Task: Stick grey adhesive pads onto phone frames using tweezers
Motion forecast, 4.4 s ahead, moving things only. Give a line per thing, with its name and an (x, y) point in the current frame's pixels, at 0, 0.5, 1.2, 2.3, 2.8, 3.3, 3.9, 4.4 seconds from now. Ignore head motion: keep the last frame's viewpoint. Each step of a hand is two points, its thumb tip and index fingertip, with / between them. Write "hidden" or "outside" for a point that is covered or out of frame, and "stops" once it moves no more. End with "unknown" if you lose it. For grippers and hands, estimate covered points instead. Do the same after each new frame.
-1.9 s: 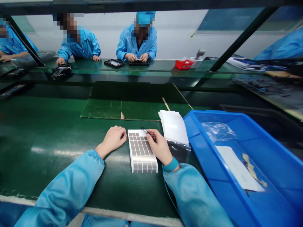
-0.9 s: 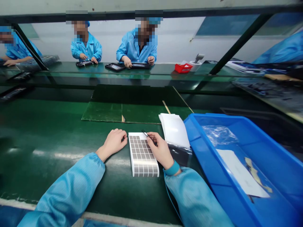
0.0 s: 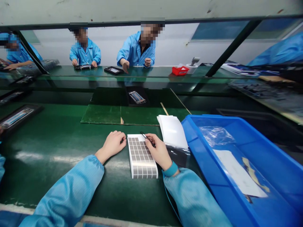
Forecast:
black tweezers: (147, 138) (151, 139) (150, 140) (157, 138) (160, 136) (153, 136) (151, 138) (151, 139)
black tray: (137, 97) (137, 97) (128, 101) (115, 104) (99, 174) (108, 168) stops
phone frame with blue strips: (137, 97) (137, 97) (128, 101) (114, 103) (97, 159) (110, 159) stops
left hand: (124, 140)/(124, 142) (130, 111)/(128, 109) (118, 105)/(114, 104) (100, 103)/(100, 102) (108, 130)/(109, 128) (138, 156)/(138, 141) (138, 160)/(136, 142) (138, 160)/(137, 142)
right hand: (147, 139)/(145, 136) (149, 138)/(145, 134) (148, 141)/(146, 134) (151, 137)/(150, 133) (155, 134)/(153, 133) (145, 136)/(145, 135) (142, 139)/(145, 138) (142, 139)/(145, 138)

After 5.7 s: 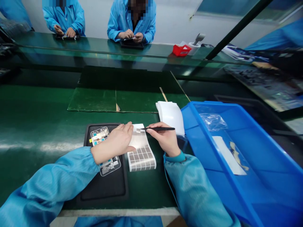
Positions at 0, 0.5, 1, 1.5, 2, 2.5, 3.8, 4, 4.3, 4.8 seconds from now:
black tweezers: (159, 129) (158, 132) (157, 132) (158, 133) (157, 130) (125, 148) (122, 152) stops
black tray: (103, 162) (103, 162) (103, 162) (103, 162) (103, 162) (104, 161) (112, 166) stops
phone frame with blue strips: (105, 151) (105, 151) (105, 151) (105, 151) (105, 148) (100, 161) (109, 168) stops
small grey adhesive pad: (138, 131) (137, 134) (137, 134) (137, 134) (136, 131) (105, 152) (104, 159) stops
left hand: (135, 149)/(133, 127) (135, 134)/(134, 136) (134, 133)/(134, 136) (133, 129)/(134, 129) (109, 173)/(106, 166) (93, 194)/(95, 175) (96, 162)/(97, 162) stops
right hand: (147, 130)/(150, 128) (145, 134)/(148, 132) (145, 134)/(148, 132) (145, 133)/(149, 132) (144, 131)/(148, 129) (112, 149)/(118, 147) (109, 155)/(113, 154) stops

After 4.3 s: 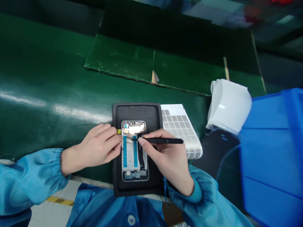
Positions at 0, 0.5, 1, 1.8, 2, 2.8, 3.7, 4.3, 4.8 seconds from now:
left hand: (121, 142)/(120, 141) (121, 142)/(120, 141) (120, 142)/(120, 142) (124, 146)/(128, 138) (123, 147)/(128, 137) (123, 152)/(129, 145) (115, 142)/(105, 144) (122, 152)/(120, 140) (122, 151)/(123, 138)
right hand: (140, 139)/(144, 138) (140, 139)/(144, 138) (140, 139)/(144, 139) (139, 139)/(142, 138) (141, 138)/(145, 137) (144, 136)/(147, 136) (144, 136)/(148, 135) (146, 137)/(148, 137) (147, 137)/(149, 138)

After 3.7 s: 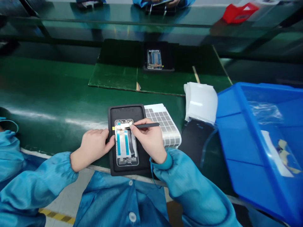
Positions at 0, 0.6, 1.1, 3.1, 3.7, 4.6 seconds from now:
black tweezers: (144, 125) (141, 124) (141, 125) outside (242, 149) (183, 107)
black tray: (158, 57) (158, 57) (158, 57) (158, 56) (118, 90) (128, 140)
phone frame with blue strips: (154, 59) (154, 59) (154, 59) (157, 56) (113, 87) (128, 127)
left hand: (112, 136)/(105, 138) (118, 142)/(117, 134) (118, 141)/(118, 133) (137, 72)/(138, 68) (97, 79)/(94, 76) (156, 129)/(152, 117)
right hand: (131, 126)/(134, 125) (131, 126)/(134, 126) (132, 126)/(134, 127) (283, 215)/outside (211, 139)/(224, 136) (169, 109)/(171, 106)

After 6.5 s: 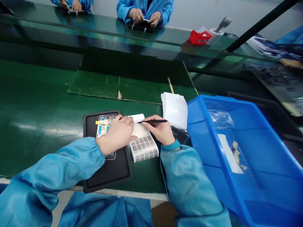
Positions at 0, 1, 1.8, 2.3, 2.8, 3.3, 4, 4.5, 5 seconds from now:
black tweezers: (153, 121) (161, 125) (160, 121) (121, 130) (119, 130) (119, 131) (119, 132) (119, 132) (127, 130)
phone frame with blue strips: (107, 137) (107, 137) (107, 136) (107, 147) stops
small grey adhesive pad: hidden (138, 127) (138, 123) (104, 139) stops
left hand: (136, 136)/(132, 126) (135, 125)/(137, 128) (103, 159)/(102, 153) (103, 158)/(102, 152) (95, 144)/(98, 136) (95, 144)/(99, 136) (95, 144)/(99, 136) (96, 147)/(102, 137) (95, 147)/(104, 138)
right hand: (142, 122)/(144, 121) (148, 127)/(151, 124) (146, 122)/(149, 122) (106, 134)/(113, 134) (106, 134)/(112, 134) (107, 134)/(111, 134) (107, 135)/(111, 135) (107, 135)/(111, 135) (113, 132)/(117, 132)

